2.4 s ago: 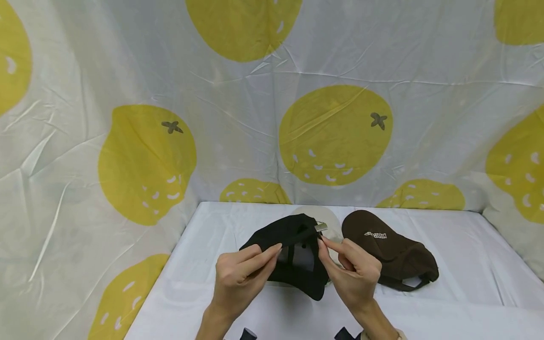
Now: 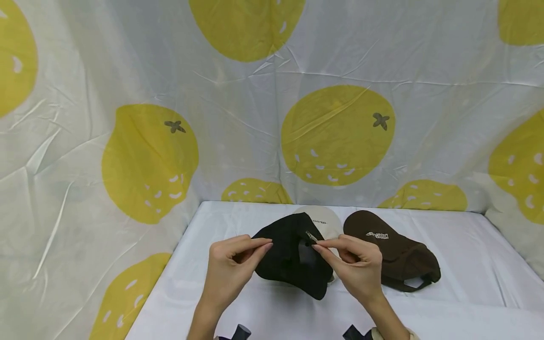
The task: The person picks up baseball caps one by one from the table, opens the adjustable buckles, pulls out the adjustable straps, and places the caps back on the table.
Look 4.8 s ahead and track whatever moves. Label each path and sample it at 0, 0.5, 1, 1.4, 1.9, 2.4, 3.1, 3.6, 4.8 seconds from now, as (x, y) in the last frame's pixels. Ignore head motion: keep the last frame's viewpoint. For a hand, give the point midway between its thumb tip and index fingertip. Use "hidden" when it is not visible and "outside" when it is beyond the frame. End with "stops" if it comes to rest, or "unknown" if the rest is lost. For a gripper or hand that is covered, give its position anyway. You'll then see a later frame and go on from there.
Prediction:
black baseball cap: (292, 255) (291, 257) (289, 259) (288, 260) (288, 263) (288, 275) (288, 286) stops
left hand: (265, 249) (262, 245) (261, 246) (263, 246) (264, 247) (266, 248) (280, 255) (283, 258) (283, 262)
right hand: (313, 249) (315, 261) (317, 272) (317, 274) (318, 278) (317, 295) (313, 309) stops

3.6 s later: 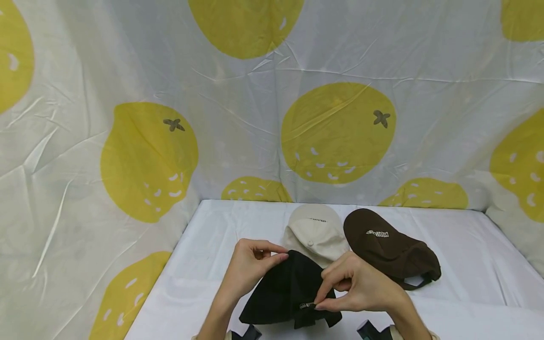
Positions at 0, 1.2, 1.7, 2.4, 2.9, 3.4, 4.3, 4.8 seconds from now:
black baseball cap: (288, 289) (288, 288) (293, 289) (286, 289) (268, 276) (251, 242) (244, 233) (248, 241)
left hand: (283, 257) (283, 262) (279, 261) (271, 257) (253, 245) (238, 213) (232, 210) (236, 238)
right hand: (312, 308) (309, 310) (294, 259) (280, 255) (262, 242) (245, 211) (238, 208) (243, 234)

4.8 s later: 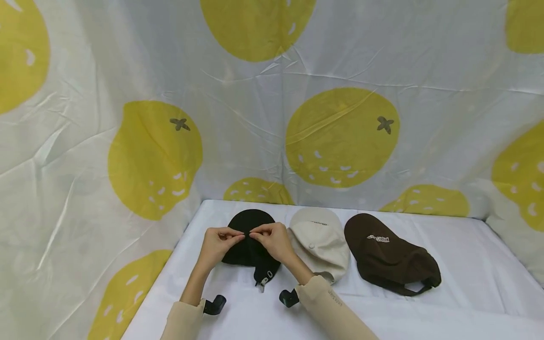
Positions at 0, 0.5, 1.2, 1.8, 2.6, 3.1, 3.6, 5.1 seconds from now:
black baseball cap: (251, 241) (252, 242) (262, 239) stops
cream baseball cap: (319, 245) (319, 245) (319, 245) (319, 245) (324, 246) (324, 246) (328, 247) (338, 268)
left hand: (238, 238) (238, 248) (257, 242) (283, 242) (308, 250) (310, 252) (315, 250) (322, 248)
right hand: (245, 235) (245, 245) (281, 248) (331, 244) (320, 260) (322, 260) (324, 254) (331, 250)

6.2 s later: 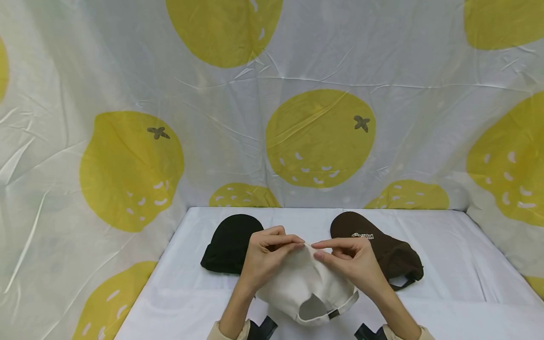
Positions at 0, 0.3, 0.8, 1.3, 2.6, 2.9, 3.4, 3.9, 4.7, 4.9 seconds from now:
cream baseball cap: (307, 280) (302, 283) (299, 280) (299, 281) (309, 268) (310, 263) (311, 260) (311, 254) (311, 251) (310, 249)
left hand: (296, 248) (291, 244) (286, 242) (286, 242) (303, 273) (305, 282) (306, 289) (306, 288) (304, 278) (301, 272)
right hand: (311, 253) (311, 256) (310, 257) (311, 256) (320, 239) (324, 235) (326, 233) stops

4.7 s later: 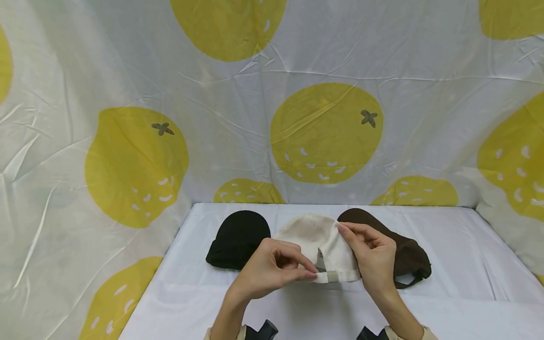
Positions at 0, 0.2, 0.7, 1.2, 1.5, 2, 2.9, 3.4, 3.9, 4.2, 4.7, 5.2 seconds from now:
cream baseball cap: (317, 249) (316, 248) (313, 244) (308, 240) (307, 237) (306, 235) stops
left hand: (310, 277) (307, 271) (300, 255) (292, 244) (287, 237) (285, 236) (294, 242) (308, 248) (309, 250) (304, 249) (304, 248) (308, 252)
right hand: (336, 227) (334, 227) (334, 225) (322, 249) (318, 253) (322, 248) (324, 244) (318, 251) (317, 252) (317, 248) (320, 250) (315, 253)

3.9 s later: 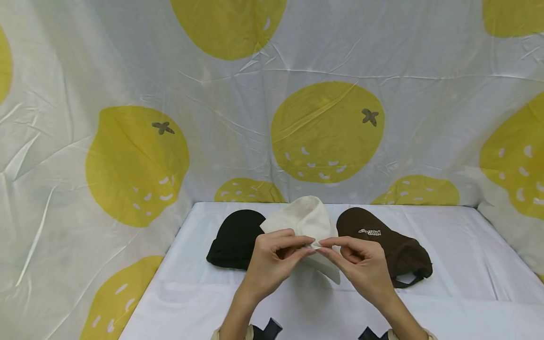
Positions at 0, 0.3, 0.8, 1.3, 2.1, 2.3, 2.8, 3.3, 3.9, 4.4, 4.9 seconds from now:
left hand: (309, 250) (304, 248) (304, 248) (309, 252) (308, 252) (311, 253) (303, 246) (298, 241) (301, 245) (304, 248) (307, 249)
right hand: (318, 251) (318, 248) (320, 250) (316, 253) (317, 254) (316, 254) (312, 256) (308, 256) (314, 252) (309, 258) (307, 260)

